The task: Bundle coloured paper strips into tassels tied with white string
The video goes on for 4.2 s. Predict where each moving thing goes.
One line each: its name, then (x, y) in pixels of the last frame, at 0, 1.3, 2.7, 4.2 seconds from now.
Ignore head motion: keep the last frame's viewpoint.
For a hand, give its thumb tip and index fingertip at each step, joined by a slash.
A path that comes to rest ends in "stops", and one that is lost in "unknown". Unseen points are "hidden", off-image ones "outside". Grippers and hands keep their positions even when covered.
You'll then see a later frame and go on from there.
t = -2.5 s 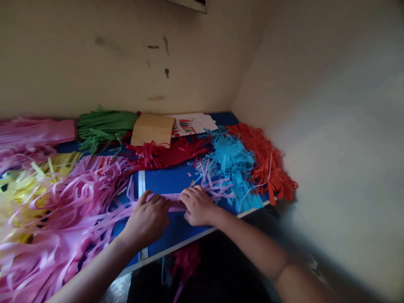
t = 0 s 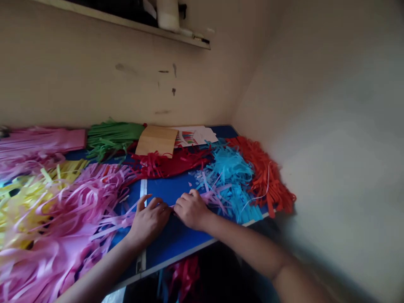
pink fringed paper strip bundle: (172, 208) (173, 213) (174, 237) (160, 243)
left hand: (167, 210)/(170, 214) (167, 216)/(169, 217) (160, 231)/(173, 230) (155, 242)/(158, 237)
right hand: (176, 211)/(179, 209) (178, 208)/(182, 211) (176, 231)/(179, 229) (191, 172)/(188, 170)

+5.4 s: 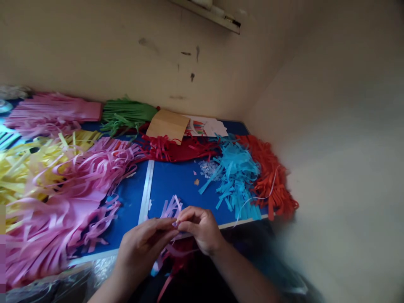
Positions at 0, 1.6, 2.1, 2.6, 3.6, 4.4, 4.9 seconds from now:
pink fringed paper strip bundle: (172, 226) hidden hidden (178, 235) (176, 238) (134, 267) (134, 267)
white string: (265, 198) (255, 195) (261, 193) (214, 202) (179, 230) hidden hidden
right hand: (174, 227)/(178, 225) (277, 165)/(278, 167) (284, 163)/(284, 164) (200, 213)/(198, 218) (177, 224)/(178, 231) unknown

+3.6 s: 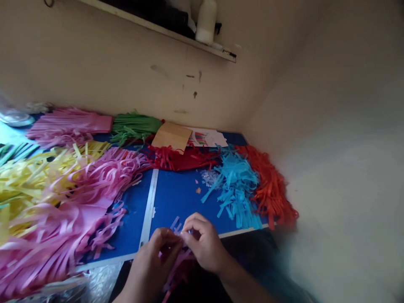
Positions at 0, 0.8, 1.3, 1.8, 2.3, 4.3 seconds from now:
pink fringed paper strip bundle: (179, 246) (148, 277) stops
yellow fringed paper strip bundle: hidden hidden (15, 192) (34, 197) (38, 189) (14, 207)
left hand: (181, 242)/(175, 240) (40, 210)/(43, 214) (26, 209)/(23, 204) (33, 209)/(35, 213) (41, 202)/(41, 203) (30, 181)/(33, 174)

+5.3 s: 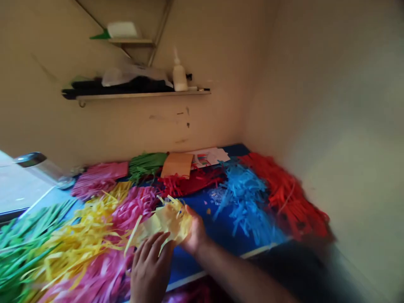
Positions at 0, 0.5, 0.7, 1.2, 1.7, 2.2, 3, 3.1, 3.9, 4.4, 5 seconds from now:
yellow fringed paper strip bundle: (165, 223) (191, 228) (194, 229) (188, 235) (189, 234) (187, 235) (191, 234) (191, 235) (191, 234) (192, 229) (192, 229)
left hand: (169, 247)/(173, 242) (199, 251)/(206, 244) (186, 239)/(193, 230) (164, 276)/(166, 248) (161, 244)/(167, 238) unknown
right hand: (185, 204)/(170, 210) (209, 253)/(201, 235) (208, 235)/(198, 233) (202, 249)/(195, 250) (206, 250)/(201, 251) (201, 257)/(196, 258) (198, 226)/(202, 229) (197, 225)/(201, 228) (208, 242)/(199, 233) (201, 224)/(204, 227) (201, 223)/(206, 225)

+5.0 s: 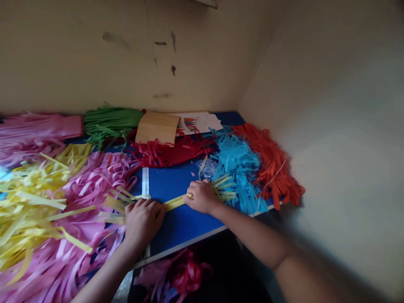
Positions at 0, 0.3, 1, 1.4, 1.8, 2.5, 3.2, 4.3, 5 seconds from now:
yellow fringed paper strip bundle: (175, 203) (172, 204) (174, 205) (175, 205) (175, 204) (173, 202) (175, 206) (172, 234) (184, 252)
left hand: (164, 204)/(159, 211) (162, 207)/(170, 206) (156, 216)/(161, 214) (161, 211)/(157, 216) (159, 210)/(163, 208) (170, 206)/(171, 206) (162, 214)/(160, 214) (158, 249)/(172, 243) (174, 245)/(181, 243)
right hand: (185, 195)/(190, 197) (181, 202)/(182, 198) (186, 200)/(188, 200) (188, 197)/(191, 198) (188, 196)/(190, 196) (176, 199)/(180, 199) (187, 202)/(190, 201) (172, 245)/(174, 242) (182, 247)/(186, 244)

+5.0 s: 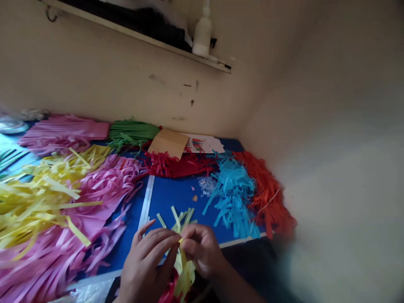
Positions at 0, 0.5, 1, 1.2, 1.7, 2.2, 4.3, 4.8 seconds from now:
yellow fringed paper strip bundle: (182, 252) (177, 258) (160, 255) (164, 255) (170, 258) (170, 259) hidden hidden
left hand: (174, 243)/(180, 243) (174, 254)/(179, 243) (157, 240)/(159, 243) (166, 239)/(166, 238) (171, 242)/(173, 242) (172, 249)/(169, 244) unknown
right hand: (181, 245)/(182, 248) (177, 244)/(177, 246) (199, 199)/(198, 199) (182, 222)/(180, 220) (174, 239)/(175, 239) (177, 243)/(177, 237) (280, 175)/(275, 175) (268, 179)/(261, 180)

